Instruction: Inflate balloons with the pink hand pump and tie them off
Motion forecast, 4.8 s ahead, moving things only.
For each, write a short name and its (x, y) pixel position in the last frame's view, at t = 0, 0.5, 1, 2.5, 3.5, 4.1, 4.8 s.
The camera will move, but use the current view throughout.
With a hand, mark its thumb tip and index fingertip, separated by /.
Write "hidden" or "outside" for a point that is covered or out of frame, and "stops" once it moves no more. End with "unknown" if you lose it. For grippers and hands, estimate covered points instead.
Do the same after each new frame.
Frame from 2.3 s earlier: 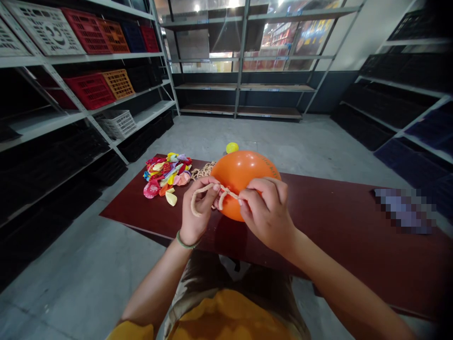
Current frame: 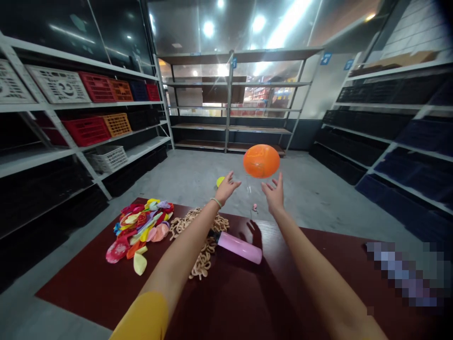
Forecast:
orange cartoon-print balloon: (261, 161) (238, 202) (238, 202) hidden hidden hidden hidden
pink Happy Birthday balloon: (117, 250) (117, 250) (115, 249) (221, 250) (173, 251) (164, 237) (167, 241)
pink hand pump: (238, 247) (238, 247) (238, 247) (238, 247) (228, 245) (229, 282) (216, 288)
left hand: (241, 181)/(233, 171) (167, 209)/(170, 205) (113, 249)/(111, 241) (201, 255)/(206, 261) (187, 252)/(185, 234) (176, 232)/(174, 221) (183, 236)/(180, 223)
right hand: (260, 182)/(277, 172) (198, 203)/(200, 196) (130, 238)/(131, 232) (221, 249)/(221, 248) (231, 251)/(225, 231) (235, 297)/(221, 268) (226, 299)/(214, 267)

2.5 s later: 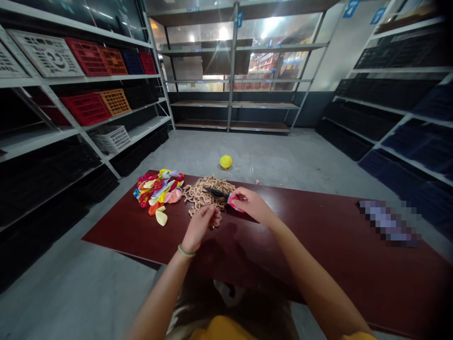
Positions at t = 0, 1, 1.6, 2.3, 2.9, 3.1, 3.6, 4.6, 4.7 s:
pink Happy Birthday balloon: (233, 201) (191, 204) (183, 193) (186, 196) (180, 190) (160, 170) (182, 167) (195, 180) (187, 177)
pink hand pump: (238, 204) (237, 203) (240, 225) (230, 227) (221, 231) (227, 234) (227, 233) (226, 234) (224, 235)
left hand: (216, 206)/(219, 212) (204, 204)/(200, 193) (193, 189)/(189, 182) (200, 191)/(195, 183) (187, 183)/(193, 193) (174, 172)/(180, 181) (189, 177)/(195, 185) (202, 188)/(205, 196) (196, 185)/(199, 194)
right hand: (232, 200)/(233, 200) (239, 208)/(234, 192) (245, 236)/(233, 215) (238, 237)/(227, 214) (228, 247)/(222, 215) (236, 249)/(231, 221) (233, 247)/(233, 222) (230, 246)/(229, 227) (231, 249)/(230, 228)

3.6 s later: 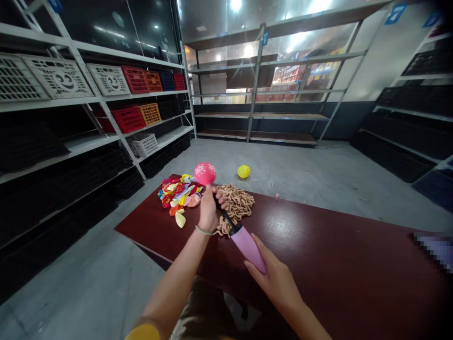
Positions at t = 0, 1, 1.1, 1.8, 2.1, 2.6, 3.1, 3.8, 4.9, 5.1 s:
pink Happy Birthday balloon: (205, 174) (216, 186) (208, 184) (206, 176) (188, 162) (202, 177) (179, 163) (178, 170) (182, 167) (182, 181)
pink hand pump: (245, 245) (244, 245) (241, 246) (240, 239) (241, 247) (235, 240) (242, 256) (240, 250) (244, 255) (237, 249)
left hand: (211, 183)/(215, 192) (222, 195)/(224, 204) (216, 192)/(218, 200) (214, 189)/(217, 197) (199, 172)/(202, 180) (212, 189)/(214, 197) (191, 176)/(193, 184) (196, 179)/(199, 187) (192, 182)/(195, 190) (205, 193)/(208, 201)
right hand: (250, 260)/(252, 234) (247, 259)/(247, 239) (248, 263)/(248, 240) (242, 254)/(243, 242) (249, 266)/(248, 247) (241, 254)/(239, 244) (252, 278)/(251, 256) (250, 270)/(249, 248) (255, 275)/(247, 253) (244, 265)/(240, 241)

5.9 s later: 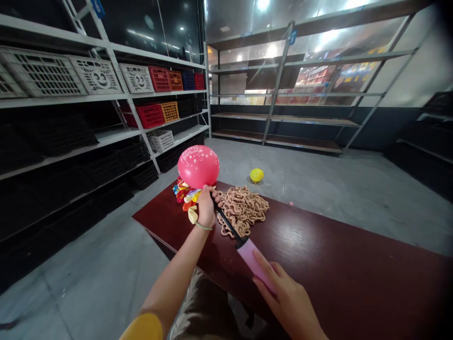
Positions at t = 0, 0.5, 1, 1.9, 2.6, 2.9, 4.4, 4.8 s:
pink Happy Birthday balloon: (198, 166) (231, 165) (214, 172) (212, 176) (217, 174) (216, 175) (204, 172) (205, 169)
pink hand pump: (253, 259) (258, 232) (270, 252) (267, 262) (266, 262) (260, 252) (258, 258) (266, 262)
left hand: (209, 183)/(212, 190) (233, 187)/(236, 195) (224, 188)/(227, 196) (225, 189)/(228, 196) (230, 190)/(232, 197) (229, 191)/(231, 198) (225, 190)/(227, 196) (222, 187)/(224, 194)
right hand: (260, 276)/(255, 250) (261, 245)/(262, 224) (283, 274)/(281, 246) (276, 283)/(276, 254) (275, 283)/(276, 254) (267, 269)/(267, 245) (267, 277)/(266, 250) (276, 281)/(273, 255)

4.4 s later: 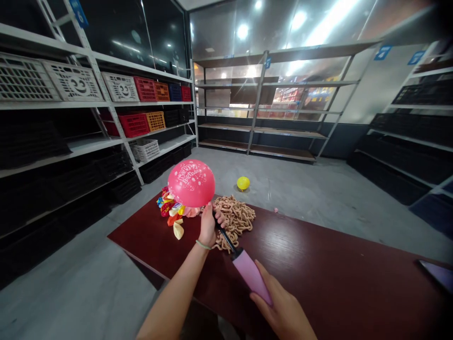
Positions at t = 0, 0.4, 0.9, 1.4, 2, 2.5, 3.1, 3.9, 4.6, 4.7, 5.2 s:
pink Happy Birthday balloon: (191, 183) (192, 180) (194, 180) (183, 179) (191, 182) (193, 186) (184, 182) (204, 179) (195, 184) (187, 186) (198, 182)
pink hand pump: (248, 271) (254, 274) (242, 262) (258, 277) (259, 272) (255, 271) (269, 285) (258, 277) (248, 269) (254, 275) (251, 271)
right hand: (257, 291)/(255, 262) (266, 295)/(261, 266) (250, 280)/(248, 252) (267, 294)/(261, 264) (267, 293)/(264, 261) (263, 287)/(260, 259) (279, 310)/(274, 275) (264, 295)/(263, 264) (255, 287)/(254, 256) (259, 292)/(258, 260) (258, 291)/(255, 258)

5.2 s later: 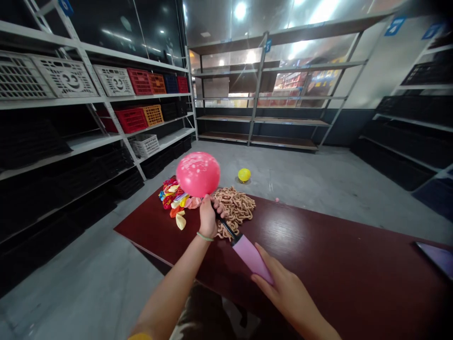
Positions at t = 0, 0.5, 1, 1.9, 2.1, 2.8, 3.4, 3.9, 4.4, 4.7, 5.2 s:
pink Happy Birthday balloon: (197, 175) (214, 184) (200, 181) (200, 175) (209, 174) (237, 181) (294, 239) (290, 265) (282, 281) (259, 276) (242, 276)
pink hand pump: (249, 256) (245, 251) (256, 261) (259, 221) (254, 220) (250, 219) stops
left hand: (210, 192)/(213, 201) (219, 202)/(222, 210) (217, 198)/(220, 206) (209, 200)/(213, 203) (215, 201)/(219, 206) (231, 206)/(234, 214) (244, 233)/(245, 240) (243, 240)/(239, 250) (234, 232)/(229, 238) (224, 229)/(223, 234) (220, 226)/(220, 231)
right hand: (258, 274)/(256, 245) (251, 265)/(250, 240) (261, 274)/(259, 247) (270, 234)/(267, 217) (264, 230)/(259, 216) (270, 226)/(279, 202) (245, 248)/(243, 208) (255, 254)/(252, 239) (248, 255)/(253, 249) (234, 247)/(238, 245) (229, 200)/(229, 197)

